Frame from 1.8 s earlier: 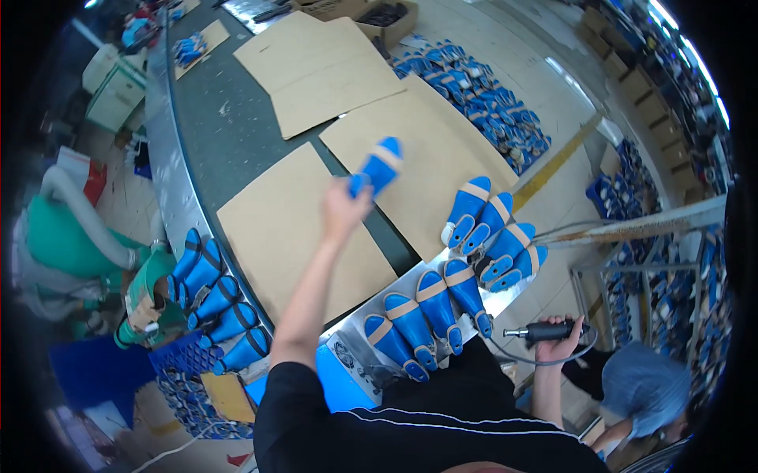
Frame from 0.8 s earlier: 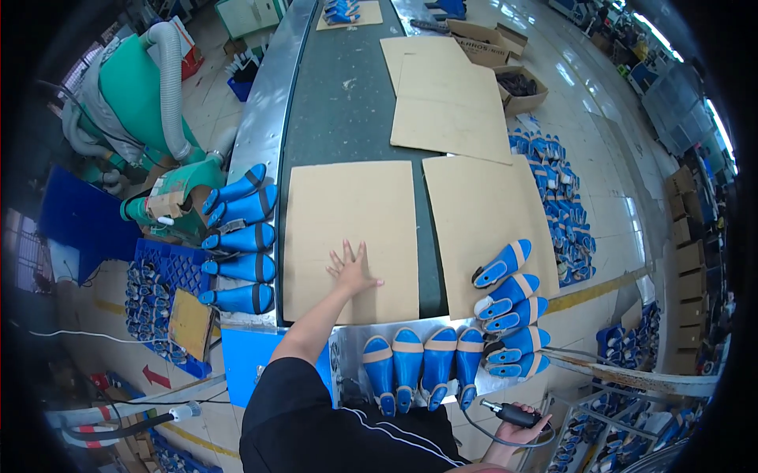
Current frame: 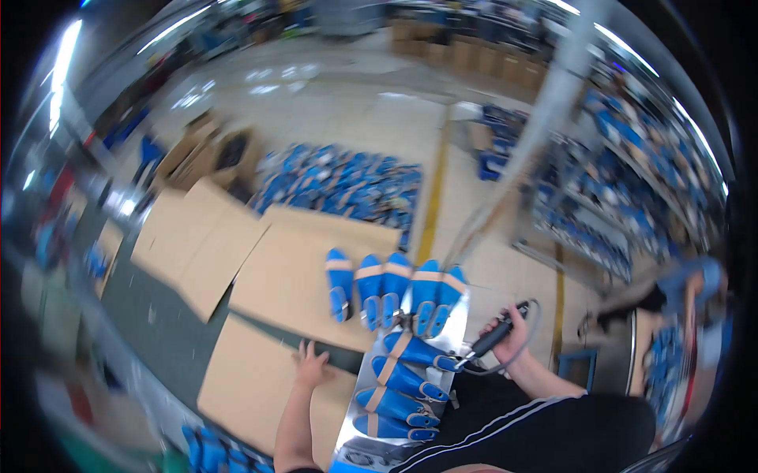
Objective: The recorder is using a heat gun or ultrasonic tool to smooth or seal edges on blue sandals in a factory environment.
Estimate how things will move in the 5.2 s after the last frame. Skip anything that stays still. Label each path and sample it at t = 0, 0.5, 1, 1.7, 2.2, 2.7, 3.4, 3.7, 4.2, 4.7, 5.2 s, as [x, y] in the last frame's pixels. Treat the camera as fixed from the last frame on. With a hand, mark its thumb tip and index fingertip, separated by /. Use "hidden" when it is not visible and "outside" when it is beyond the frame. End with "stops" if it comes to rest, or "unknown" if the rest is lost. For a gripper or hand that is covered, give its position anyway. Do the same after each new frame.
black corded rotary tool: [495, 335] [503, 331] [514, 339] [509, 329] [493, 323] [498, 326] [523, 321] [516, 320] [543, 268] [544, 312] [573, 321]
tan cardboard sheet: [270, 393] [295, 367] [280, 337] [260, 291] [263, 297] [206, 252] [214, 252] stops
left hand: [340, 374]/[328, 360] [317, 364]/[316, 354] [255, 276]/[259, 274] [306, 327]/[282, 337] [273, 341]/[270, 348] [239, 266]/[250, 253] [329, 331]/[332, 326] [448, 391]/[442, 390] [450, 403]/[447, 409] [424, 410]/[407, 422] [417, 410]/[402, 425]
right hand: [514, 305]/[503, 313] [519, 303]/[508, 312] [530, 315]/[519, 322] [528, 297]/[517, 313] [512, 289]/[502, 302] [504, 299]/[496, 306] [529, 303]/[519, 304] [530, 291]/[518, 299] [603, 271]/[579, 257] [590, 305]/[574, 297] [602, 309]/[589, 306]

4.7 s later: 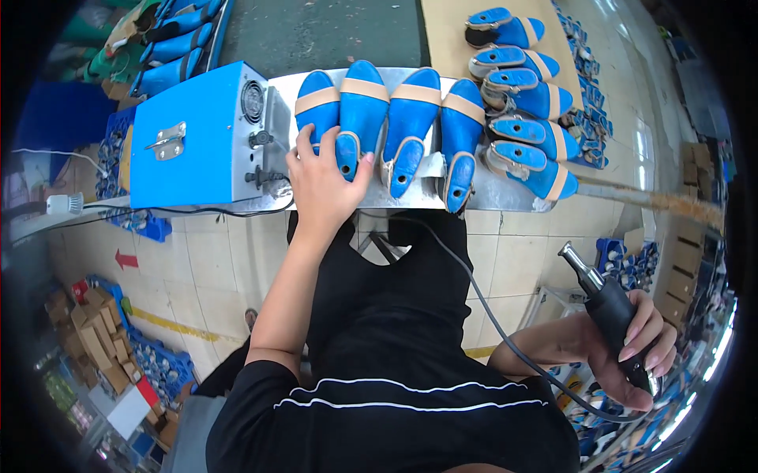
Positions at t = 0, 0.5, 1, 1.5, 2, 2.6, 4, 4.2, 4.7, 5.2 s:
black corded rotary tool: [616, 322] [548, 387] [543, 400] [538, 379] [483, 366] [407, 352] [441, 393] [438, 390] [437, 384] [450, 379]
blue sandal with tan strap: [533, 171] [533, 171] [536, 169] [555, 196] [390, 251] [372, 297] [394, 316] [393, 315] [390, 318] [387, 311]
left hand: [362, 156]/[333, 133] [357, 148]/[324, 134] [515, 167]/[532, 135] [541, 210]/[554, 189] [342, 282]/[386, 276] [335, 297]/[367, 290] [386, 333]/[403, 313] [387, 336]/[401, 313] [379, 360]/[395, 315] [341, 339]/[393, 308]
right hand: [641, 409]/[652, 371] [558, 430]/[566, 407] [553, 425]/[558, 405] [561, 400]/[558, 384] [469, 381]/[464, 344] [389, 368]/[372, 337] [457, 440]/[453, 401] [451, 437]/[448, 399] [437, 406]/[451, 388] [471, 427]/[480, 392]

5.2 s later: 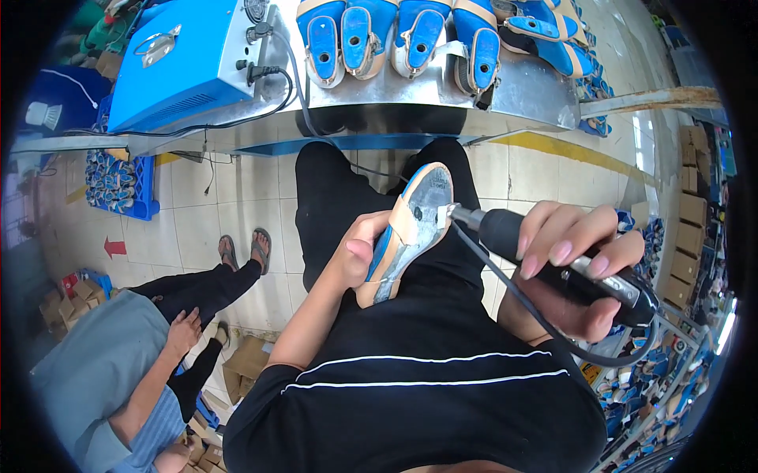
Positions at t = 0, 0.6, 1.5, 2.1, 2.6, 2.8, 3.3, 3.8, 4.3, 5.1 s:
black corded rotary tool: [551, 258] [523, 269] [510, 290] [537, 263] [543, 273] [548, 263] [550, 262] [534, 248] [560, 255] [571, 301]
blue sandal with tan strap: [406, 234] [407, 233] [408, 240] [404, 237] [396, 234] [396, 226] [378, 223] [363, 214] [351, 221] [348, 244]
left hand: [346, 251]/[413, 230] [357, 246]/[419, 214] [376, 271]/[418, 221] [346, 256]/[413, 222] [323, 234]/[406, 208] [357, 210]/[405, 205] [330, 196]/[382, 185] [318, 189]/[369, 175] [315, 195]/[367, 176] [290, 231]/[366, 203]
right hand: [606, 338]/[605, 265] [571, 350]/[563, 278] [537, 358]/[548, 301] [597, 329]/[590, 273] [599, 343]/[599, 283] [608, 328]/[604, 272] [608, 307]/[596, 265] [607, 298]/[593, 249] [642, 360]/[646, 326] [643, 393]/[638, 316]

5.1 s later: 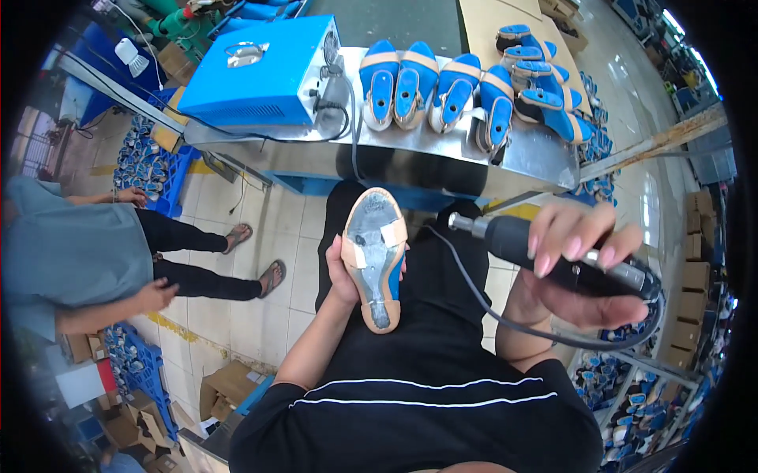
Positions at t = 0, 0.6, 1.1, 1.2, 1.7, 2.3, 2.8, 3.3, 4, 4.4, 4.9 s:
black corded rotary tool: [554, 255] [457, 213] [449, 194] [447, 190] [463, 173] [481, 215] [466, 215] [459, 200] [463, 310] [421, 309] [417, 306]
left hand: [329, 235]/[395, 227] [332, 235]/[391, 225] [329, 235]/[389, 226] [329, 236]/[390, 227] [325, 236]/[384, 229] [331, 231]/[388, 226] [334, 232]/[388, 229] [335, 232]/[388, 232] [338, 224]/[390, 228] [343, 222]/[390, 225] [348, 221]/[389, 219]
right hand: [637, 332]/[607, 257] [522, 247]/[457, 188] [462, 211]/[436, 168] [453, 208]/[432, 167] [460, 169]/[454, 154] [521, 231]/[491, 199] [484, 229]/[454, 199] [439, 196]/[442, 184] [495, 371]/[477, 319] [417, 344]/[410, 307] [403, 333]/[402, 302]

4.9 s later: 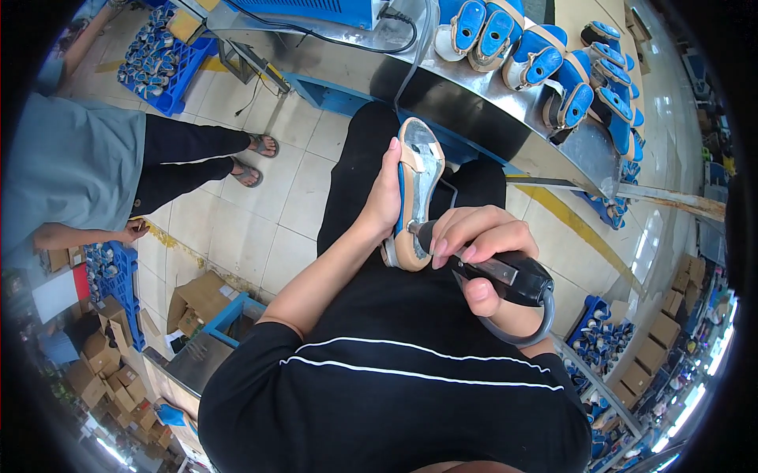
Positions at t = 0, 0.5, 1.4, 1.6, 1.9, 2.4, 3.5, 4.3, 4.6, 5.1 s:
black corded rotary tool: [486, 263] [482, 253] [507, 236] [500, 236] [491, 237] [560, 228] [616, 322] [602, 287] [604, 292] [601, 294]
blue sandal with tan strap: [413, 194] [411, 192] [404, 186] [404, 187] [397, 189] [365, 161] [621, 135] [568, 132] [567, 139] [563, 109]
left hand: [392, 139]/[434, 152] [387, 138]/[430, 151] [369, 135]/[425, 151] [368, 136]/[423, 151] [364, 139]/[418, 154] [309, 115]/[392, 116] [641, 162]/[628, 78] [563, 138]/[582, 123] [556, 142]/[574, 125] [566, 137]/[576, 111]
right hand: [460, 293]/[468, 254] [442, 264]/[460, 241] [501, 264]/[497, 229] [484, 260]/[487, 230] [462, 249]/[474, 227] [548, 245]/[546, 217] [606, 335]/[610, 315] [612, 294]/[607, 275] [608, 298]/[605, 281] [603, 298]/[600, 284]

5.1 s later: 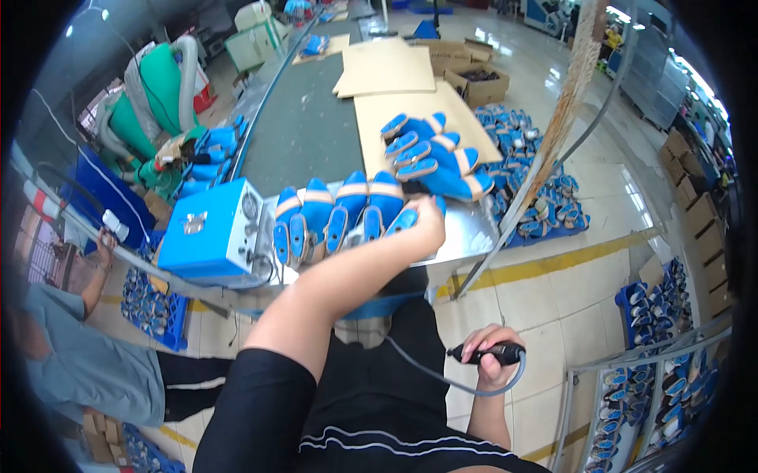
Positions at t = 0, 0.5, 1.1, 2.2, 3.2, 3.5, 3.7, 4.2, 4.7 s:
black corded rotary tool: [488, 354] [490, 344] [507, 326] [452, 194] [491, 270] [482, 314] [388, 359] [286, 405] [523, 375]
blue sandal with tan strap: [415, 227] [425, 237] [423, 237] [424, 243] [413, 216] [418, 220] stops
blue sandal with tan strap: [447, 181] [447, 181] [447, 181] [454, 183] [484, 207] [457, 287] [361, 330] [292, 362] [252, 372]
left hand: [436, 243]/[432, 214] [439, 237]/[432, 200] [439, 237]/[434, 198] [439, 255]/[430, 211] [432, 230]/[421, 199] [428, 215]/[442, 244] [368, 277]/[404, 312] [263, 367]/[326, 345] [252, 402]/[276, 337]
right hand: [486, 358]/[486, 346] [486, 348]/[485, 335] [504, 318]/[508, 311] [435, 195]/[444, 188] [481, 215]/[482, 217] [465, 326]/[469, 296] [374, 380]/[363, 355] [287, 418]/[280, 399] outside/[574, 459]

